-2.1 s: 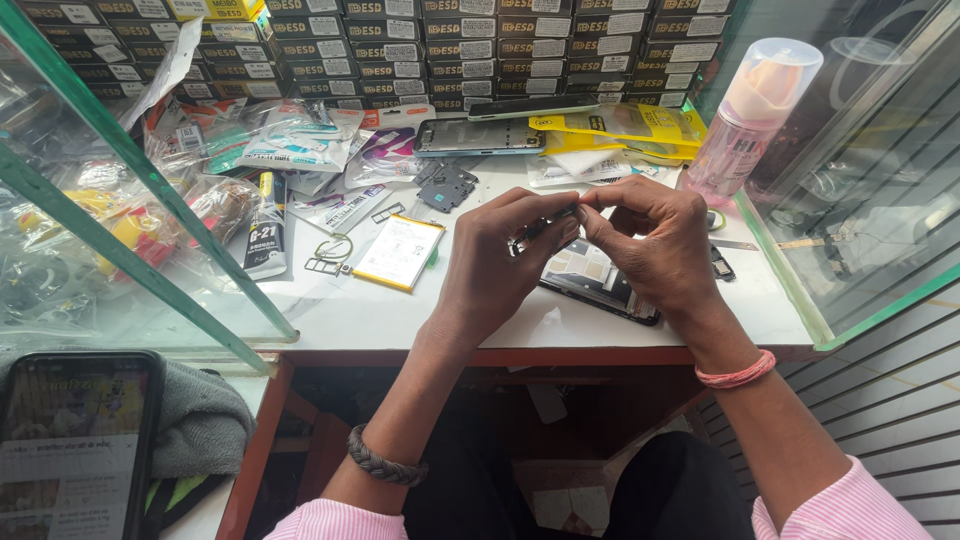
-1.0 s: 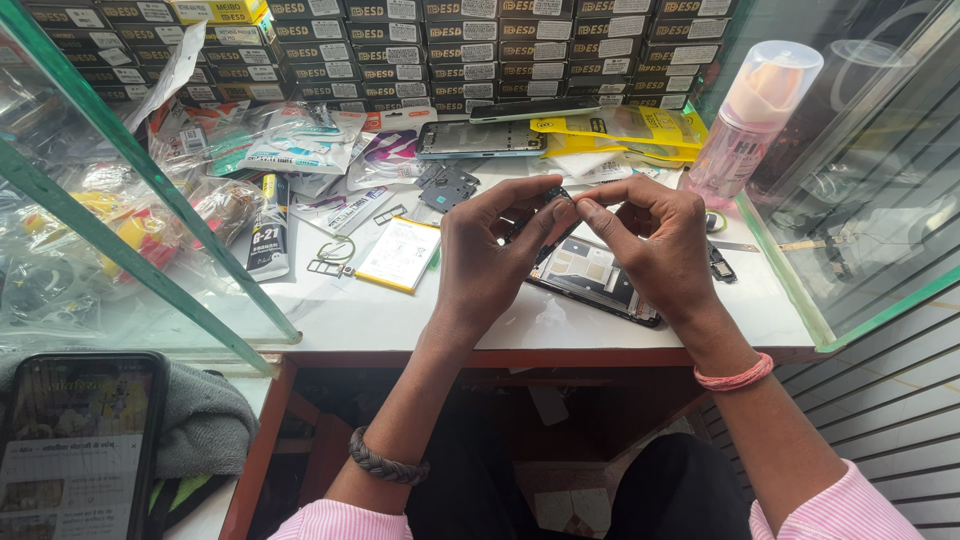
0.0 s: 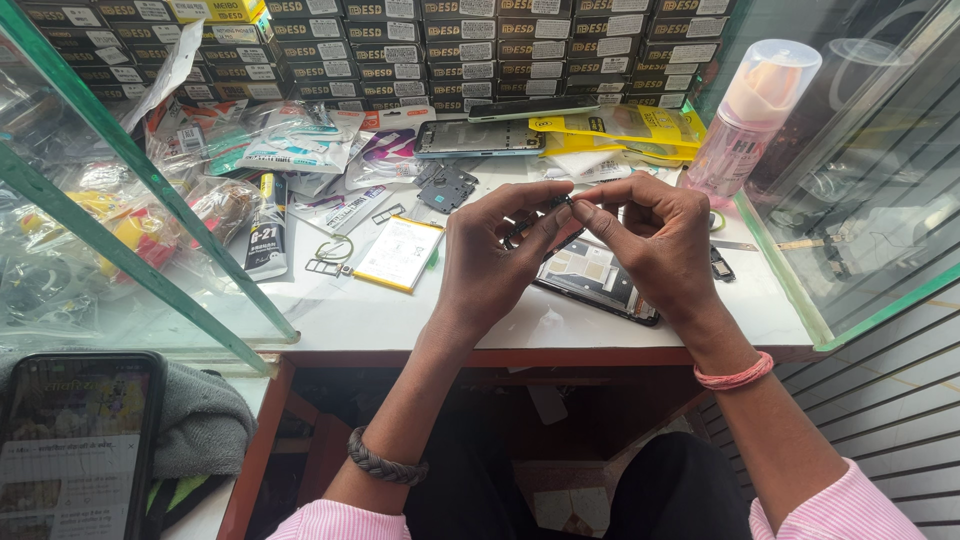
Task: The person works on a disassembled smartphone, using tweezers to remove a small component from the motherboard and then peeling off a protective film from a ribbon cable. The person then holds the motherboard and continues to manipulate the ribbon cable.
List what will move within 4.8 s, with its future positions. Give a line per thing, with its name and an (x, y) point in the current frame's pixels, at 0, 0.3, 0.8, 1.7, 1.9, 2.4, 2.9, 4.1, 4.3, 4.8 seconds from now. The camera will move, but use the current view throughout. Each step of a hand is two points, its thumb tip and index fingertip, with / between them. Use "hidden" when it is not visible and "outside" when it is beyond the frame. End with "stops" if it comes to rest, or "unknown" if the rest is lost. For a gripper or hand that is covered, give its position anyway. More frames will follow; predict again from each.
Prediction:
left hand: (567, 216)/(570, 187) (564, 214)/(568, 180) (568, 216)/(572, 180) (567, 215)/(573, 181) (568, 218)/(572, 182) (577, 228)/(580, 181) (581, 232)/(585, 187) (577, 226)/(577, 180) (579, 228)/(580, 181) (583, 231)/(586, 186)

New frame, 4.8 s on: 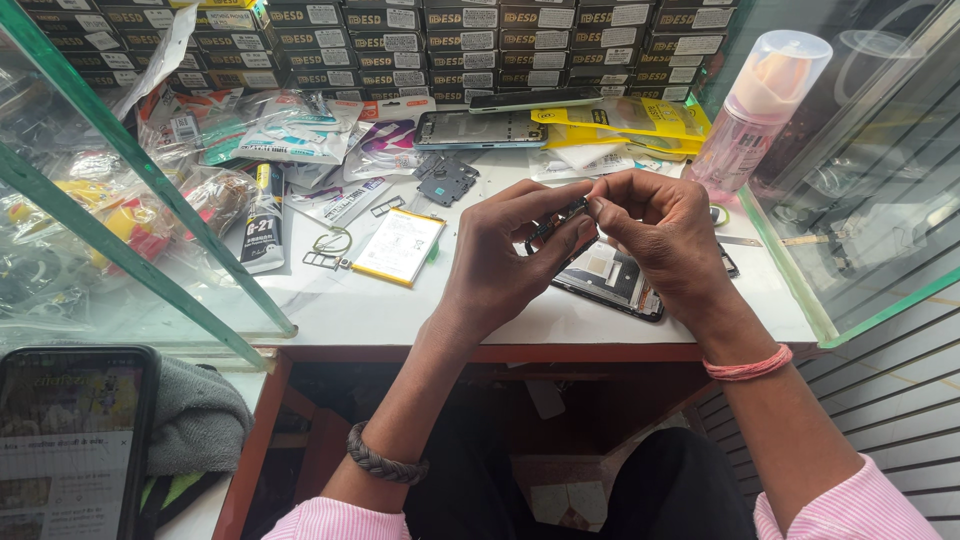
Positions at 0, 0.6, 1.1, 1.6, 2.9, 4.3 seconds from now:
smartphone motherboard: (554, 226) (538, 218) (536, 222) (529, 217) (541, 223) (543, 212)
left hand: (589, 228)/(593, 183) (571, 210)/(564, 172) (562, 206)/(561, 186) (553, 192)/(551, 181) (567, 212)/(569, 192) (573, 212)/(564, 185)
right hand: (593, 208)/(587, 201) (596, 202)/(586, 198) (591, 197)/(587, 197) (611, 185)/(605, 176) (581, 212)/(583, 189) (595, 205)/(597, 199)

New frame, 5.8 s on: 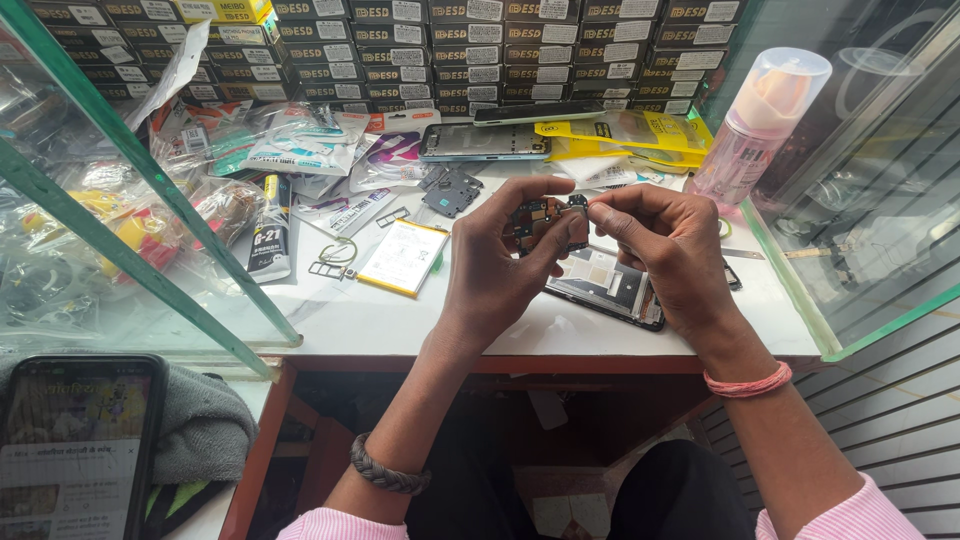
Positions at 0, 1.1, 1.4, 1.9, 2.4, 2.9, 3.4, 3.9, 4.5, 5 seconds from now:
left hand: (579, 225)/(570, 187) (583, 235)/(580, 187) (585, 235)/(582, 186) (593, 241)/(593, 192) (580, 224)/(566, 163) (581, 224)/(568, 174) stops

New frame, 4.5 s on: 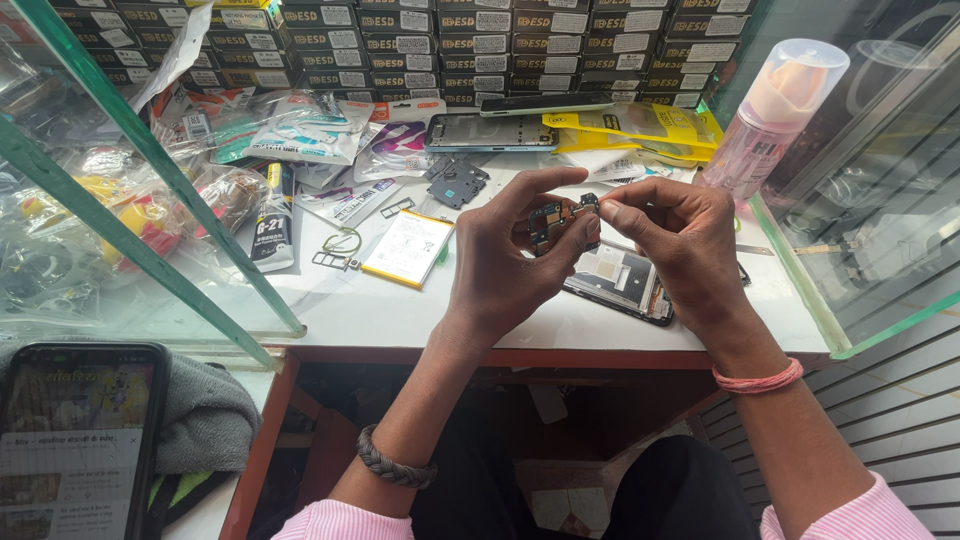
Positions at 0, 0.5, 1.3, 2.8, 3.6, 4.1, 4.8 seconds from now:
left hand: (592, 222)/(580, 173) (593, 221)/(580, 170) (593, 220)/(581, 170) (606, 240)/(607, 185) (601, 231)/(588, 164) stops

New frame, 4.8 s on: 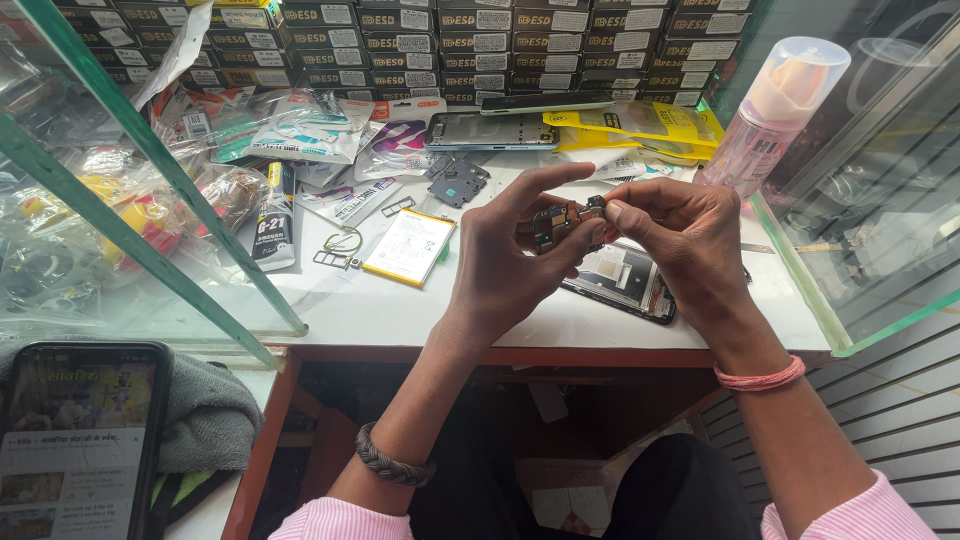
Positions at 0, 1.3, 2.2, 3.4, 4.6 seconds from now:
left hand: (600, 230)/(590, 167) (585, 211)/(585, 183) (582, 214)/(582, 204) (581, 210)/(566, 158) (587, 216)/(576, 162)

